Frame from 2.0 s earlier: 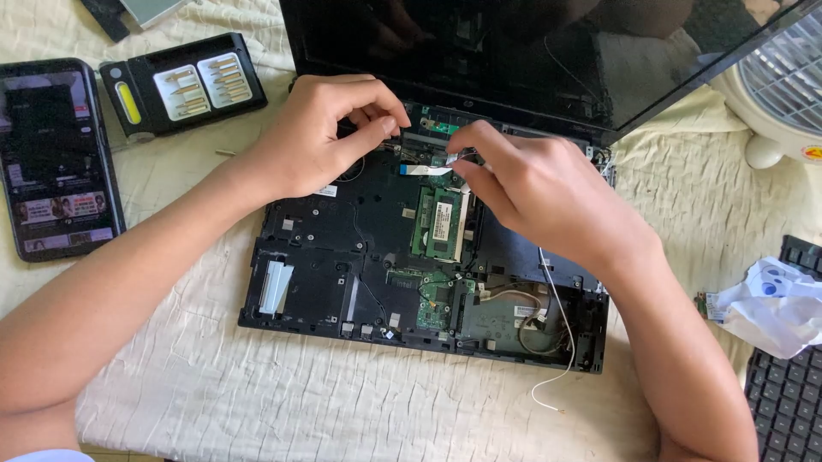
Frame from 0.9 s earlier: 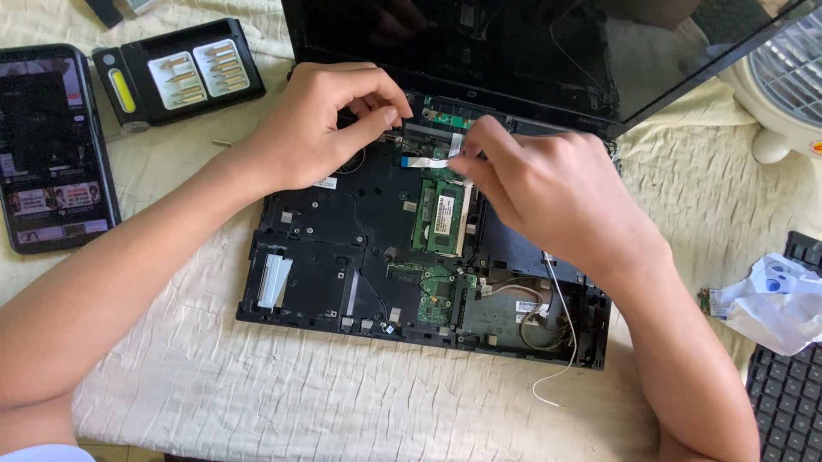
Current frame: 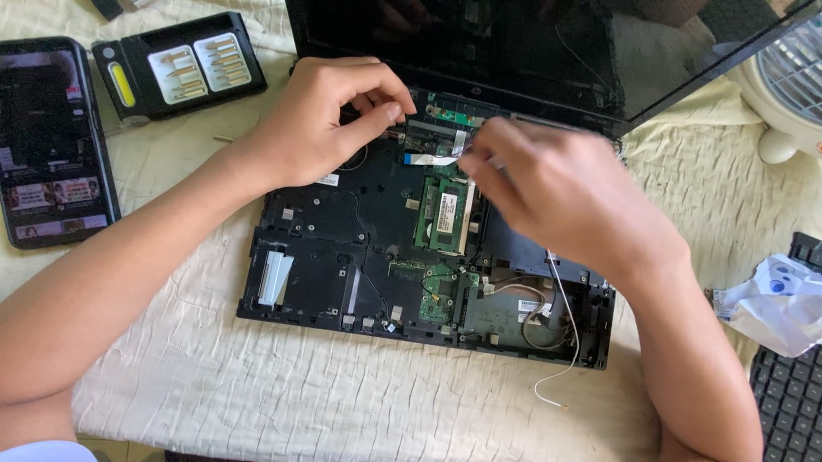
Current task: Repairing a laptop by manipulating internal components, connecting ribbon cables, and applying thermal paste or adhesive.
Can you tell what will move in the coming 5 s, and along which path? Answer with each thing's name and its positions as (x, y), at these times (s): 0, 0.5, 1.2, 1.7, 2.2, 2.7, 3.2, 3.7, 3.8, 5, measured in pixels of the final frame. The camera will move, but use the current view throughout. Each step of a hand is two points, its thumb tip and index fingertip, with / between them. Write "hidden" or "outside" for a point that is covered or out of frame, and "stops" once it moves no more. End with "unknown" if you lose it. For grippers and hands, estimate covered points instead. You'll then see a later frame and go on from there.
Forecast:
right hand: (466, 164)/(478, 164) (487, 176)/(476, 171) (482, 176)/(471, 165) (479, 173)/(513, 172) (474, 174)/(473, 162) (476, 170)/(486, 168) (484, 184)/(510, 202) (474, 190)/(524, 212) (492, 195)/(490, 195) (503, 190)/(477, 182)

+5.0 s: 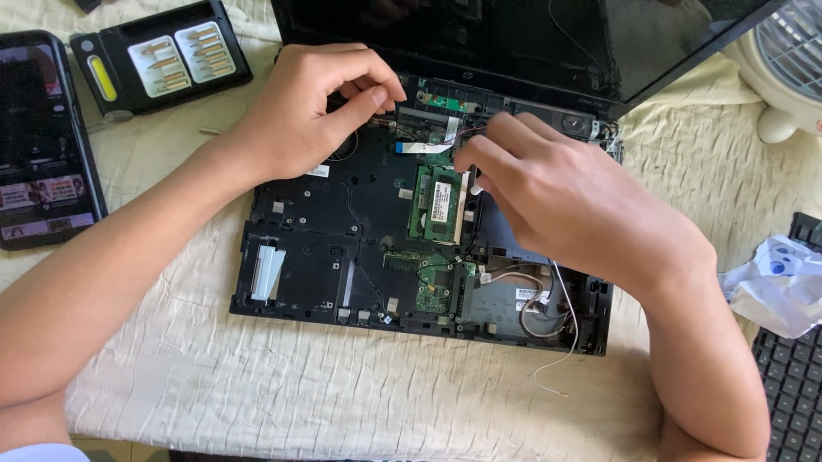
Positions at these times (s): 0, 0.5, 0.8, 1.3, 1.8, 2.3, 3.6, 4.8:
right hand: (496, 175)/(469, 168) (466, 168)/(514, 188) (462, 172)/(519, 193) (499, 192)/(474, 178) (481, 186)/(506, 191) (483, 183)/(471, 179) (487, 184)/(461, 174) (497, 185)/(467, 169)

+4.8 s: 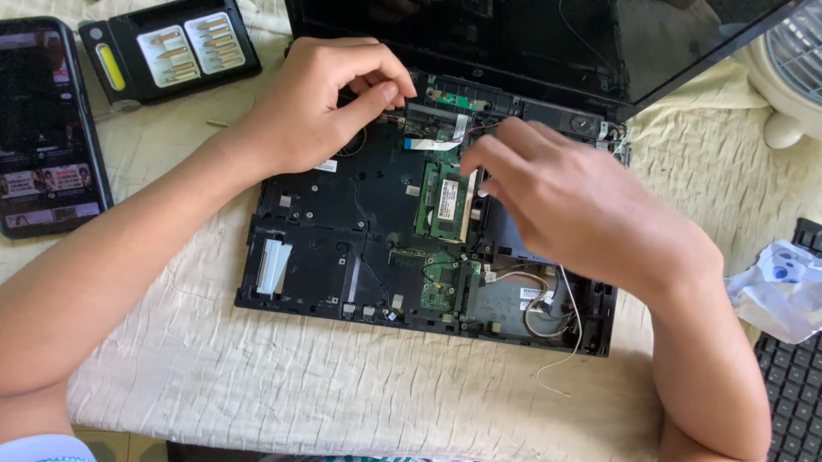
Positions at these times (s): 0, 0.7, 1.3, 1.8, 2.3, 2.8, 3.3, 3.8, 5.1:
white precision screwdriver: (483, 191) (517, 96) (497, 98) (498, 95) (490, 101) (494, 99) (492, 100) (492, 98) (440, 80)
right hand: (504, 184)/(475, 167) (510, 82)/(509, 64) (495, 72)/(512, 69) (494, 87)/(488, 60) (503, 80)/(498, 73) (496, 74)/(500, 66) (490, 81)/(507, 74) (514, 86)/(483, 66) (450, 64)/(440, 57)

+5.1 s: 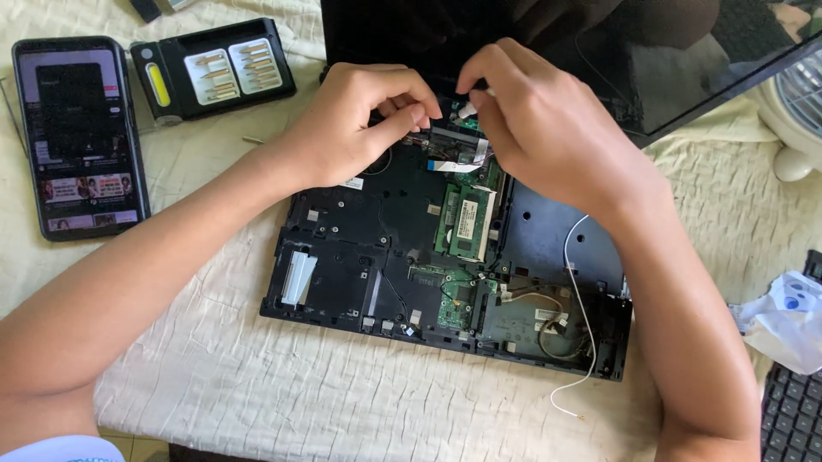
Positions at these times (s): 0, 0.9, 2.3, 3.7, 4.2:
white precision screwdriver: (469, 109) (458, 114) (452, 112) (455, 111) (462, 112)
left hand: (425, 113)/(437, 118) (424, 110)/(437, 113) (381, 61)/(400, 74) (387, 67)/(405, 84) (386, 68)/(406, 86)
right hand: (479, 94)/(471, 88) (455, 91)/(467, 72) (462, 92)/(446, 77) (463, 89)/(456, 77) (452, 85)/(479, 73)

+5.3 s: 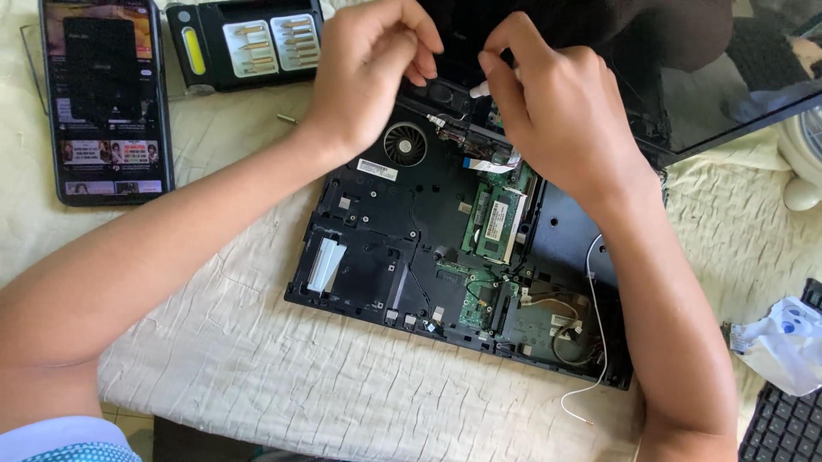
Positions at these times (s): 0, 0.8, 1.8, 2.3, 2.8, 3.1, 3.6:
white precision screwdriver: (482, 89) (482, 84) (488, 85) (488, 75) (501, 69) (522, 61) (555, 55)
left hand: (410, 41)/(436, 52) (424, 60)/(450, 74) (423, 51)/(449, 45) (457, 101)/(458, 100) (450, 109)/(450, 105) (450, 110)/(468, 94) (449, 121)/(467, 101)
right hand: (493, 60)/(496, 53) (488, 82)/(475, 60) (508, 57)/(491, 47) (498, 65)/(483, 48) (472, 56)/(509, 72) outside/(554, 57) (599, 15)/(588, 69)

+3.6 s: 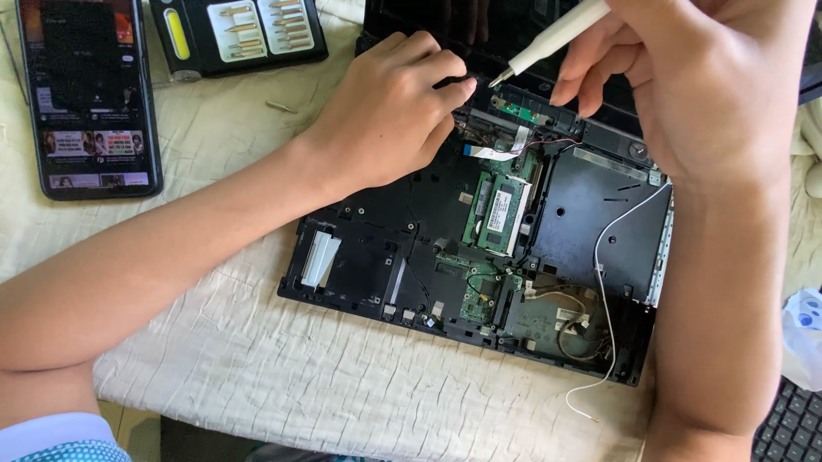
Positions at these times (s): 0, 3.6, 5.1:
white precision screwdriver: (560, 32) (427, 42) hidden
left hand: (447, 108)/(466, 86) (412, 43)/(365, 59) (369, 14)/(354, 22)
right hand: outside/(596, 47) (380, 41)/(431, 65) (356, 164)/(348, 181)

